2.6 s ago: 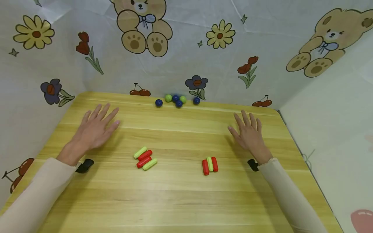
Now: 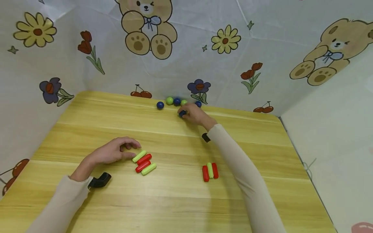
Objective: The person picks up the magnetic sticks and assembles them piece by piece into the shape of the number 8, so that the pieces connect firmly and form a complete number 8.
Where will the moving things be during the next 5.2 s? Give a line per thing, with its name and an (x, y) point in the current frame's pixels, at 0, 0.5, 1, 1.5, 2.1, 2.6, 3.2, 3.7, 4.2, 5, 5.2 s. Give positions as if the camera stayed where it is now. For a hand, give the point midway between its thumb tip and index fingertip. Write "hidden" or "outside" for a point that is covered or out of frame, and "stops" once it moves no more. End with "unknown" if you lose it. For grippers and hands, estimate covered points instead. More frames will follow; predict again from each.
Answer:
blue magnetic ball: (182, 113) (188, 128) (194, 135) (194, 141) stops
lime green magnetic stick: (139, 156) (140, 156) (140, 153) (146, 145) (168, 144) (178, 144) (182, 145) stops
left hand: (140, 152) (142, 154) (142, 154) (150, 147) (171, 147) (182, 147) (185, 147) (185, 147) (185, 146) (155, 108) (157, 104)
right hand: (182, 115) (187, 129) (194, 136) (194, 143) (192, 146) stops

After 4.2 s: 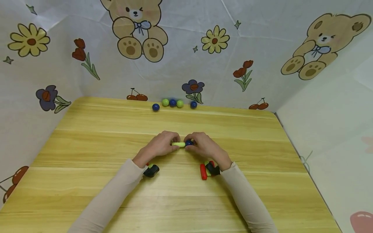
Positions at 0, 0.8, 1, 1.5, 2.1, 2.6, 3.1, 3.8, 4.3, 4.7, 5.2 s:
blue magnetic ball: (156, 107) (156, 107) (156, 107) (156, 107) (156, 109) (160, 115) (168, 132) (167, 140) stops
left hand: (181, 146) (150, 110) (153, 106) (157, 104) (159, 106) (163, 113) (171, 132) (171, 140) (172, 141) (171, 141) (159, 148)

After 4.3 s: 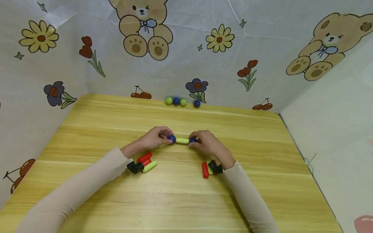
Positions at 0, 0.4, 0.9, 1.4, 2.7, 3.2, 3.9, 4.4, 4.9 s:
red magnetic stick: (145, 157) (145, 157) (145, 157) (145, 157) (144, 155) (144, 153) (151, 147) (163, 147) (169, 148)
left hand: (175, 139) (174, 139) (162, 146) (151, 155) (149, 156) (149, 154) (156, 148) (169, 146) (174, 147)

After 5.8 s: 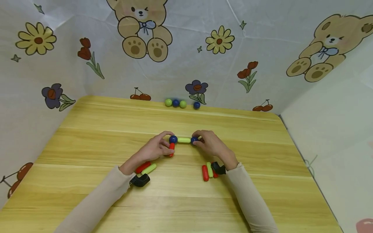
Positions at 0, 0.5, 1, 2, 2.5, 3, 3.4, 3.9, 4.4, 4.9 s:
blue magnetic ball: (196, 106) (196, 106) (196, 106) (196, 106) (198, 110) (202, 116) (202, 118) (198, 133) (188, 146) (180, 156)
right hand: (195, 140) (196, 138) (203, 114) (198, 106) (199, 112) (202, 116) (203, 119) (198, 134) (188, 149) (180, 159)

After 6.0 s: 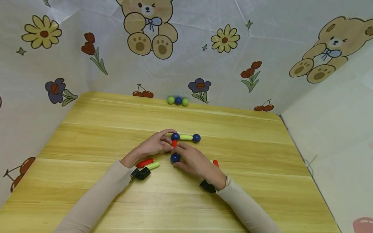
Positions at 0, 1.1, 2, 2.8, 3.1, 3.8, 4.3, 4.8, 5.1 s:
red magnetic stick: (207, 171) (207, 171) (205, 169) (199, 162) (194, 159) (187, 159) stops
left hand: (176, 141) (177, 141) (177, 141) (177, 141) (177, 141) (177, 141) (177, 141) (178, 144) (182, 159)
right hand: (175, 160) (197, 163) (206, 171) (197, 164) (193, 161) (186, 160) stops

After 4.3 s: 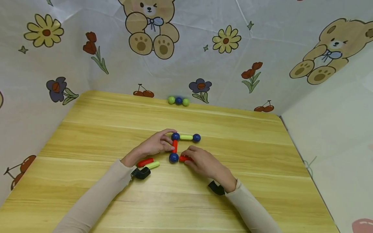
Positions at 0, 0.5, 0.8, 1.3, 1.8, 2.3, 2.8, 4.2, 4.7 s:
lime green magnetic ball: (186, 102) (186, 102) (186, 102) (186, 102) (186, 102) (186, 102) (186, 104) (198, 132) (198, 148)
left hand: (177, 141) (178, 144) (182, 159) (181, 161) (180, 160) stops
right hand: (185, 160) (185, 160) (185, 159) (186, 157) (197, 123) (192, 103) (188, 104) (200, 133) (199, 149)

